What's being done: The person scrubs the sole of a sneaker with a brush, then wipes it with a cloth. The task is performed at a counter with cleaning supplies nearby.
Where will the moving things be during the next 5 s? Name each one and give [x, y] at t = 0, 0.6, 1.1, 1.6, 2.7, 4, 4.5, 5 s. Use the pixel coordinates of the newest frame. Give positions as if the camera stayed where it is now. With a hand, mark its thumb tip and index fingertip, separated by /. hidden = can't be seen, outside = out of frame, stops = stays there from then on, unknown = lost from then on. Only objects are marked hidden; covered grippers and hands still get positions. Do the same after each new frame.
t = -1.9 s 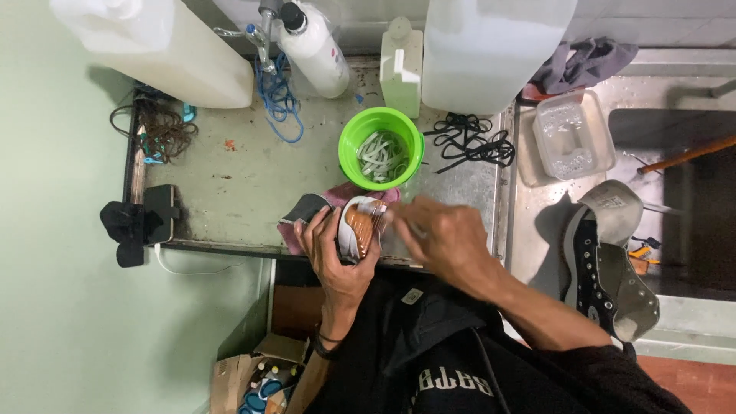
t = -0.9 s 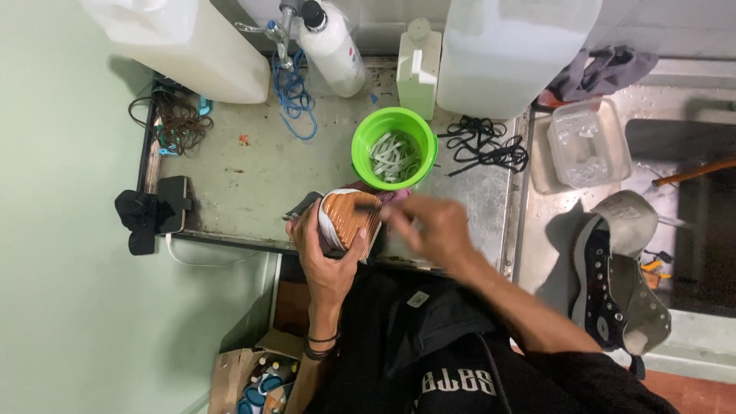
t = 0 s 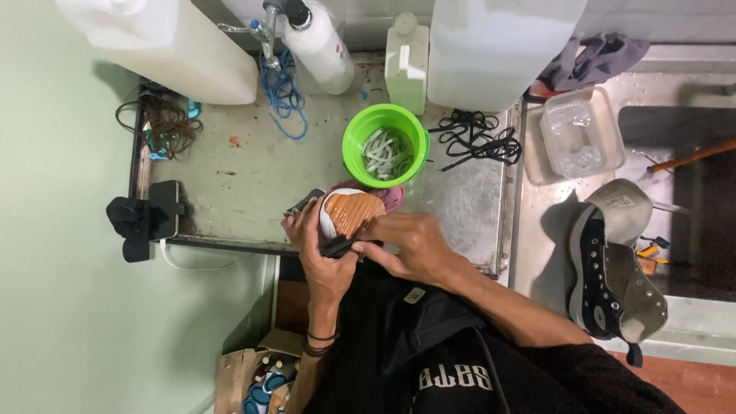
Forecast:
thin black brush: [345, 245] [379, 203] [385, 199] [381, 199] [360, 234] [389, 186] [377, 200] [399, 186]
right hand: [358, 243]/[359, 243] [386, 207]/[386, 207] [388, 199]/[388, 200] [386, 201]/[388, 204] [371, 233]/[374, 229] [400, 186]/[404, 187] [387, 202]/[388, 198] [403, 188]/[407, 188]

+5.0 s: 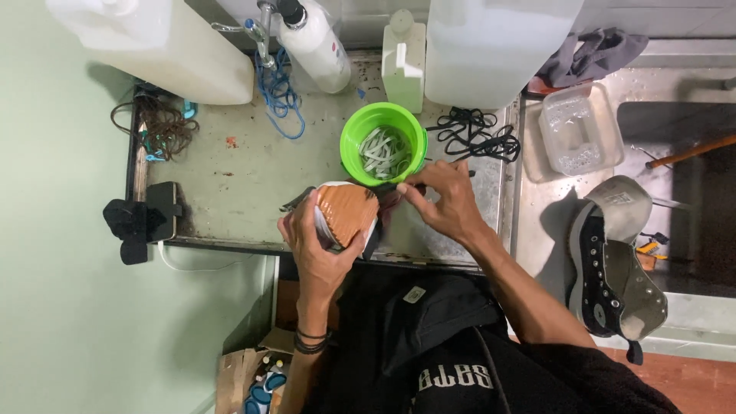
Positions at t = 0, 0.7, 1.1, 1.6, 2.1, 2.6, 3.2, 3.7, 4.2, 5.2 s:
black sneaker with ridged orange sole: [345, 214] [341, 217] [342, 220] [336, 217] [336, 214] [339, 214] [339, 216] [331, 212] [324, 210] [318, 211]
thin black brush: [398, 185] [364, 210] [381, 181] [351, 228] [344, 242] [370, 197] [369, 189] [369, 192] [337, 230] [327, 246]
left hand: [363, 229]/[313, 192] [361, 232]/[314, 198] [358, 235]/[311, 202] [356, 236]/[302, 201] [361, 236]/[308, 198] [356, 232]/[302, 190] [355, 234]/[301, 193] [348, 229]/[286, 186] [352, 228]/[286, 187] [319, 216]/[280, 191]
right hand: [402, 187]/[405, 188] [377, 207]/[383, 207] [392, 181]/[397, 179] [362, 227]/[367, 224] [353, 238]/[366, 235] [379, 201]/[383, 198] [379, 187]/[384, 187] [377, 194]/[381, 193] [342, 230]/[354, 227] [334, 241]/[344, 238]

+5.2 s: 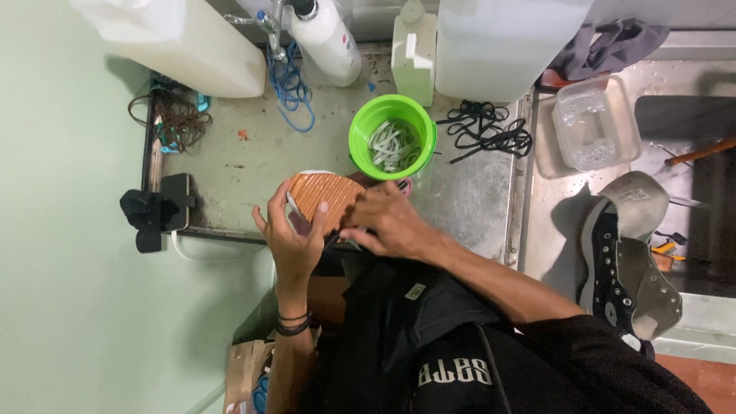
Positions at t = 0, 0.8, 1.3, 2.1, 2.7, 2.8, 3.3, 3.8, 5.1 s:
black sneaker with ridged orange sole: [327, 202] [332, 206] [329, 204] [328, 203] [330, 206] [331, 206] [328, 207] [330, 214] [326, 239]
thin black brush: [335, 237] [358, 193] [347, 219] [345, 232] [357, 220] [358, 218] [350, 237] [456, 205] [455, 211]
pink cloth: [401, 187] [401, 187] [401, 187] [401, 187] [401, 187] [401, 187] [401, 187] [401, 187] [376, 208]
left hand: [327, 207]/[289, 182] [323, 208]/[288, 184] [327, 205]/[292, 182] [322, 206]/[288, 183] [323, 208]/[286, 184] [323, 208]/[285, 184] [321, 207]/[284, 183] [316, 215]/[282, 189] [319, 233]/[261, 214]
right hand: [341, 232]/[351, 230] [366, 193]/[373, 193] [354, 216]/[360, 218] [349, 231]/[360, 227] [366, 218]/[372, 220] [365, 217]/[373, 219] [352, 232]/[363, 229] [442, 210]/[446, 207] [375, 211]/[372, 206]

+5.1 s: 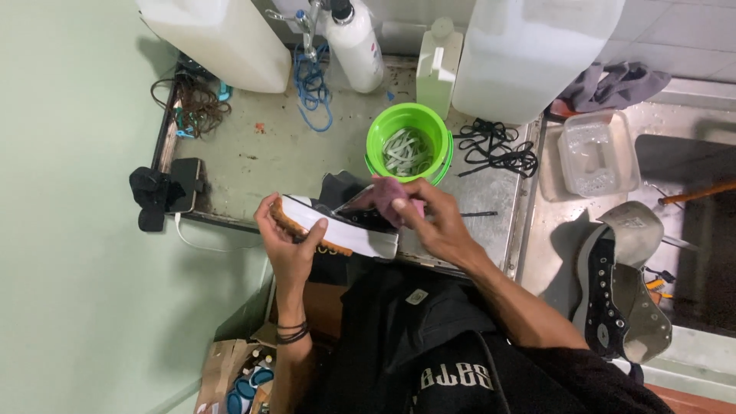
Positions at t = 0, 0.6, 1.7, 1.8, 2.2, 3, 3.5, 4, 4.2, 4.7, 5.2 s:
black sneaker with ridged orange sole: [336, 228] [338, 204] [331, 220] [356, 212] [340, 200] [337, 200] [324, 205] [328, 199] [331, 204] [358, 209] [383, 203]
pink cloth: [392, 199] [425, 198] [317, 207] [327, 209] [322, 217] [321, 209] [317, 214] [263, 225] [289, 234] [308, 202] [358, 180]
left hand: [331, 221]/[275, 197] [353, 214]/[299, 174] [277, 206]/[234, 201] [352, 215]/[314, 182] [293, 205]/[289, 199] [319, 208]/[307, 180] [315, 194]/[314, 194] [237, 216]/[243, 204] [269, 222]/[273, 215] [332, 213]/[332, 196] [369, 185]/[365, 171]
right hand: [390, 203]/[387, 197] [412, 230]/[406, 235] [334, 234]/[337, 177] [336, 242]/[341, 182] [345, 237]/[344, 183] [345, 225]/[340, 183] [325, 231]/[323, 190] [332, 221]/[341, 181] [326, 221]/[343, 176] [348, 223]/[360, 179] [372, 221]/[386, 177]

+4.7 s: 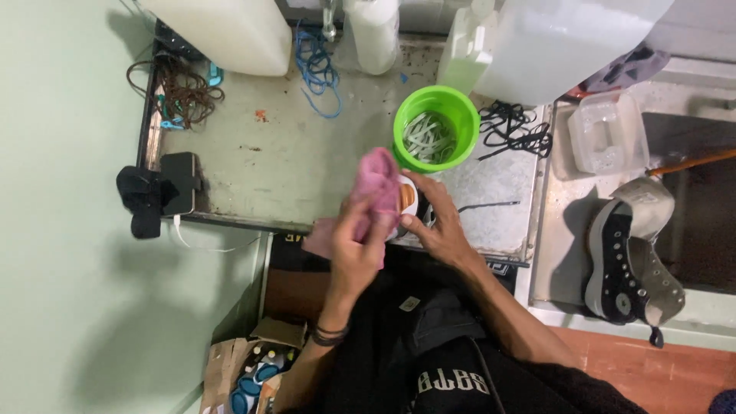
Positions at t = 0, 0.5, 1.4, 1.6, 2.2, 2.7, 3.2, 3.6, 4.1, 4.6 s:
black sneaker with ridged orange sole: [405, 202] [431, 195] [398, 204] [409, 204] [407, 184] [417, 190] [407, 199] [420, 188] [401, 187] [397, 184]
pink cloth: [370, 201] [408, 177] [364, 196] [382, 187] [388, 214] [392, 171] [380, 178] [389, 183] [375, 160] [353, 208]
left hand: [391, 211]/[387, 192] [420, 177]/[414, 163] [366, 197]/[368, 185] [393, 200]/[386, 172] [396, 233]/[404, 218] [394, 190]/[400, 175] [381, 196]/[386, 186] [391, 204]/[400, 195] [376, 168]/[384, 166] [347, 219]/[359, 233]
right hand: [396, 218]/[404, 171] [422, 214]/[431, 168] [388, 239]/[399, 173] [391, 238]/[407, 172] [404, 220]/[421, 158] [400, 218]/[422, 155] [392, 230]/[411, 166] [399, 215]/[422, 156] [394, 216]/[416, 157] [390, 218]/[418, 157]

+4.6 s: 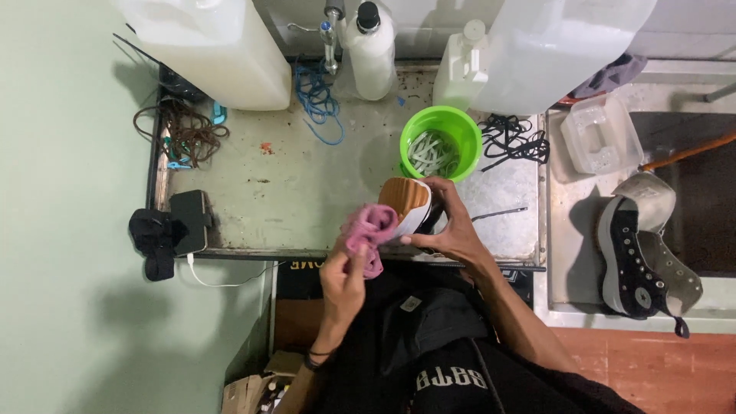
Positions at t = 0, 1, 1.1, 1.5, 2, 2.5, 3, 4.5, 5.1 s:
black sneaker with ridged orange sole: [407, 207] [452, 193] [451, 189] [454, 206] [479, 213] [491, 211] [494, 208] [406, 242] [393, 257]
pink cloth: [368, 236] [440, 193] [453, 203] [446, 182] [467, 190] [488, 197] [484, 184] [469, 239] [512, 232]
left hand: [364, 247]/[375, 259] [468, 211]/[456, 198] [492, 221]/[480, 208] [464, 189]/[468, 181] [494, 193]/[505, 182] [523, 217]/[523, 202] [514, 204]/[515, 186] [409, 251]/[373, 223] [417, 262]/[350, 247]
right hand: [404, 242]/[425, 179] [484, 192]/[448, 158] [489, 189]/[452, 159] [498, 189]/[451, 164] [531, 190]/[479, 164] [523, 168]/[491, 160] [525, 170]/[516, 183] [430, 214]/[431, 210] [499, 214]/[484, 211]

